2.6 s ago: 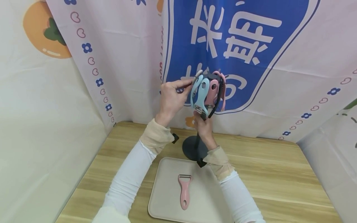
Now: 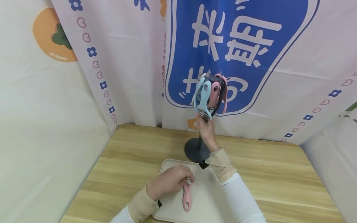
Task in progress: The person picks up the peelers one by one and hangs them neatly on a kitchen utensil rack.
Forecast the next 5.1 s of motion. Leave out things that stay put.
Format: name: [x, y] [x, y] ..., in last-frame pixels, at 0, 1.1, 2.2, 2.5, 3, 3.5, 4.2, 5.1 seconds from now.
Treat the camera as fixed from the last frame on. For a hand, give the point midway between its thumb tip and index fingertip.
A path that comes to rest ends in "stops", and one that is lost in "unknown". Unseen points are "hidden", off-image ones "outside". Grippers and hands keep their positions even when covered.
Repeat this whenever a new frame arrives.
pink peeler: [187, 194] [186, 199] [186, 166] [183, 140] [179, 113] [183, 99] [188, 83] [202, 74]
left hand: [184, 181] [182, 194] [183, 167] [179, 142] [177, 114] [180, 101] [184, 85] [193, 81]

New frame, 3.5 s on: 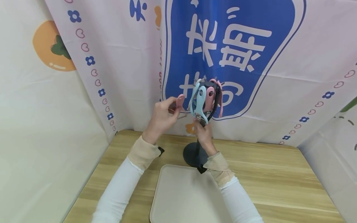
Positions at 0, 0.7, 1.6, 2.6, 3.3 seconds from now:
pink peeler: [180, 104] [184, 88] [197, 79] [204, 81] [204, 80]
left hand: [177, 106] [180, 90] [189, 86] [192, 91] [190, 94]

